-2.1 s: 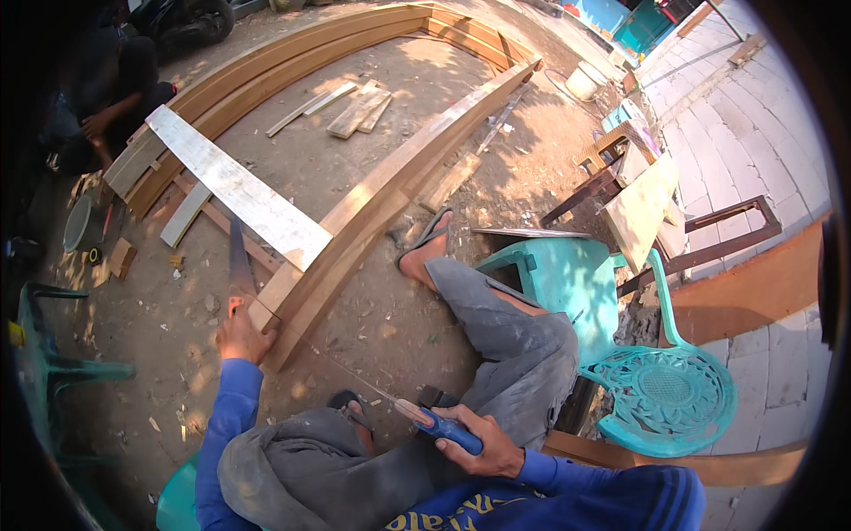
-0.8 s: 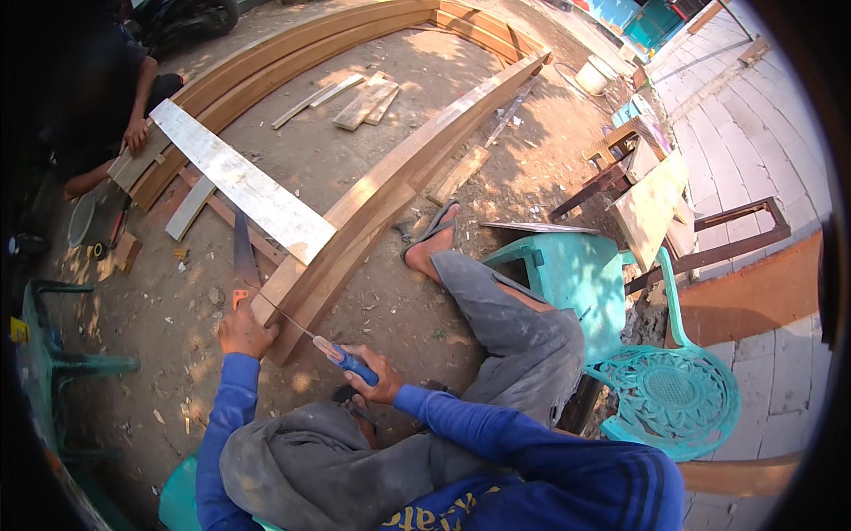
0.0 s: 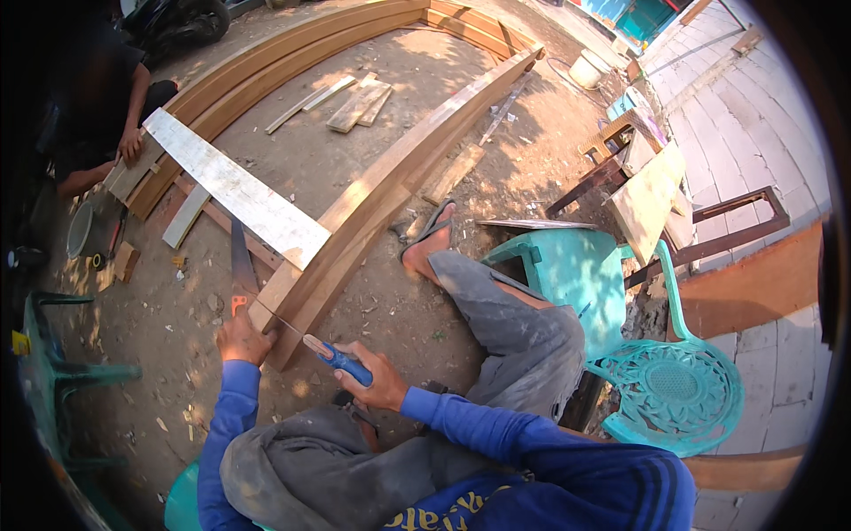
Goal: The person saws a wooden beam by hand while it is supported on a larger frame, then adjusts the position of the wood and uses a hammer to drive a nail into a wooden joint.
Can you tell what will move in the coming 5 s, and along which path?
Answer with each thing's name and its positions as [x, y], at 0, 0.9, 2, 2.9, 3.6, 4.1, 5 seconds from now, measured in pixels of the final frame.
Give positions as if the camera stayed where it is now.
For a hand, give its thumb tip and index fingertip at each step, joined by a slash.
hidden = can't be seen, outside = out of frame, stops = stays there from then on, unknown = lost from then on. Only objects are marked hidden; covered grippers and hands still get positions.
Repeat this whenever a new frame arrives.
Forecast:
hand saw with blue handle: [307, 340] [292, 336] [365, 385] [371, 402] [365, 380] [327, 342] [320, 333]
left hand: [272, 332]/[245, 309] [273, 330]/[252, 311] [257, 328]/[235, 306] [254, 342]/[230, 319] [269, 334]/[245, 317] [275, 330]/[254, 311] [275, 320]/[256, 301]
right hand: [338, 373]/[338, 347] [319, 366]/[321, 342] [399, 421]/[405, 414] [413, 441]/[404, 427] [403, 419]/[412, 421] [354, 373]/[363, 375] [346, 368]/[355, 370]

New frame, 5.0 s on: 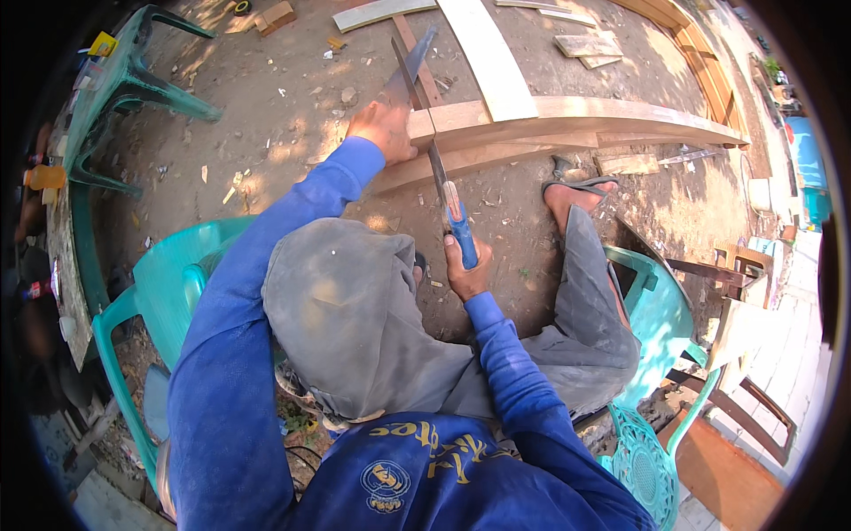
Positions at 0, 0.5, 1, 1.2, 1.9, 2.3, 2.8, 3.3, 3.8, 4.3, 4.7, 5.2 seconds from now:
hand saw with blue handle: [448, 189] [450, 196] [473, 267] [469, 242] [485, 286] [445, 208] [463, 219] [447, 192] [436, 174] [489, 286] [448, 219] [484, 264]
left hand: [407, 148]/[400, 120] [406, 154]/[393, 130] [395, 151]/[383, 125] [405, 156]/[395, 125] [401, 154]/[391, 119] [405, 154]/[396, 123] [406, 155]/[395, 128] [396, 153]/[391, 116] [400, 160]/[391, 124] [402, 153]/[391, 129] [402, 156]/[394, 121] [406, 155]/[397, 120]
right hand: [448, 237]/[451, 245] [458, 248]/[463, 262] [481, 328]/[480, 331] [477, 292]/[475, 293] [489, 329]/[488, 339] [443, 253]/[445, 256] [474, 274]/[478, 294] [456, 252]/[460, 265] [444, 227]/[449, 244] [497, 342]/[496, 345] [447, 268]/[453, 273] [496, 322]/[494, 332]

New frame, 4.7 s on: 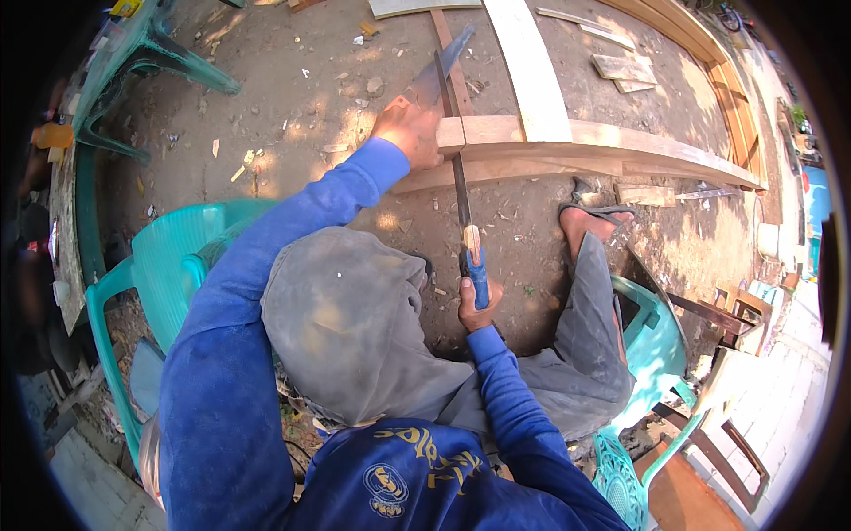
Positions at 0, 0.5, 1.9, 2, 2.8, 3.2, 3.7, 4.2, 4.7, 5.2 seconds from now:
hand saw with blue handle: [469, 228] [504, 286] [480, 225] [490, 252] [483, 230] [472, 202] [507, 312] [473, 202] [477, 202] [489, 261]
right hand: [461, 278]/[466, 284] [507, 346]/[503, 355] [476, 276]/[477, 282] [490, 321]/[489, 325] [482, 293]/[483, 310] [474, 256]/[477, 277] [503, 365]/[504, 371] [465, 255]/[468, 265] [478, 256]/[482, 279] [485, 325]/[489, 335]

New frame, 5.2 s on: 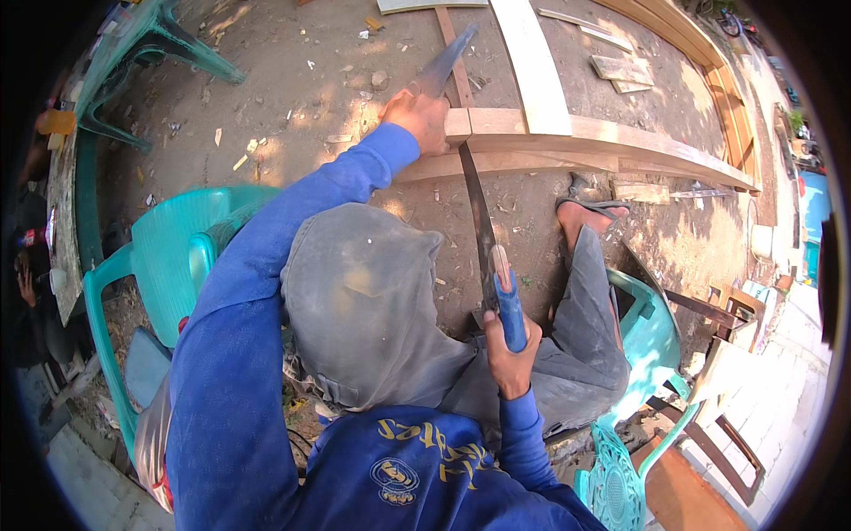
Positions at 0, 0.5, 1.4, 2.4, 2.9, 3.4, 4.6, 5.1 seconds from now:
hand saw with blue handle: [495, 251] [476, 209] [474, 199] [485, 212] [486, 182] [484, 168] [510, 292] [479, 184]
right hand: [490, 313]/[492, 323] [470, 257]/[474, 268] [466, 246]/[469, 253] [483, 285]/[485, 292] [494, 254]/[494, 266] [489, 239]/[492, 256] [506, 348]/[503, 343] [472, 242]/[473, 249]

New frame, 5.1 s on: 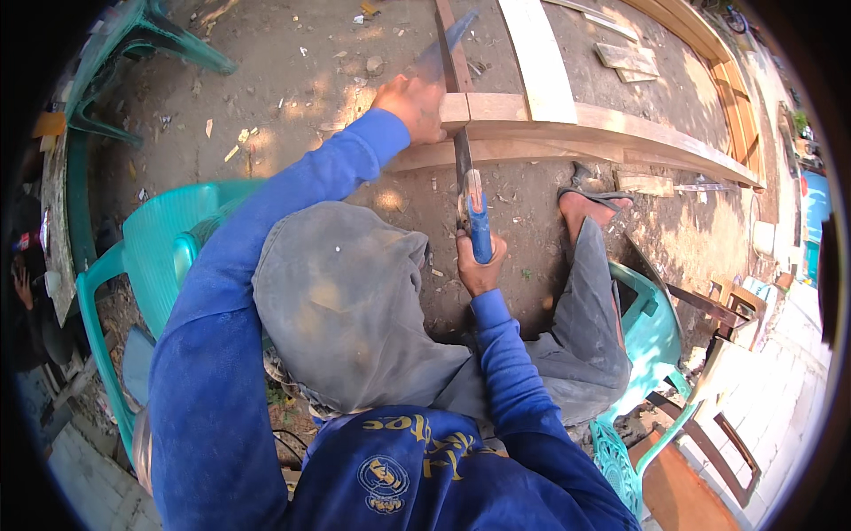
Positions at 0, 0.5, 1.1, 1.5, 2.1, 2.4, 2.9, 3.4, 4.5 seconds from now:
hand saw with blue handle: [471, 175] [468, 167] [487, 298] [445, 185] [462, 164] [463, 178] [467, 163] [457, 205] [465, 168]
left hand: [436, 129]/[430, 94] [434, 142]/[428, 104] [422, 139]/[419, 93] [420, 137]/[419, 96] [427, 142]/[421, 101] [433, 132]/[424, 99] [432, 140]/[425, 105] [407, 129]/[407, 85] [415, 136]/[409, 89]
right hand: [465, 236]/[466, 243] [471, 232]/[472, 239] [483, 361]/[484, 353] [441, 242]/[447, 242] [460, 239]/[470, 249] [457, 238]/[459, 241] [474, 235]/[476, 245] [461, 290]/[466, 285] [455, 226]/[460, 232]

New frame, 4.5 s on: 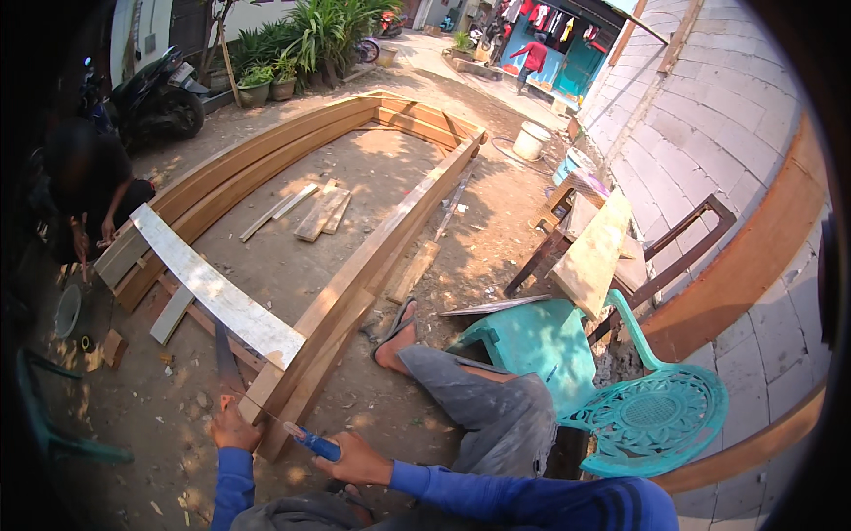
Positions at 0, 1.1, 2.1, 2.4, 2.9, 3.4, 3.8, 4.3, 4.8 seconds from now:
hand saw with blue handle: [289, 427] [303, 436] [283, 424] [310, 436] [307, 438] [285, 426] [308, 428] [283, 419] [380, 468]
right hand: [318, 462]/[328, 459] [338, 469]/[339, 460] [308, 458]/[323, 458] [346, 471]/[345, 463] [344, 473]/[346, 467] [316, 461]/[331, 460] [352, 467]/[360, 468] [318, 449]/[331, 453] [418, 497]/[417, 495]

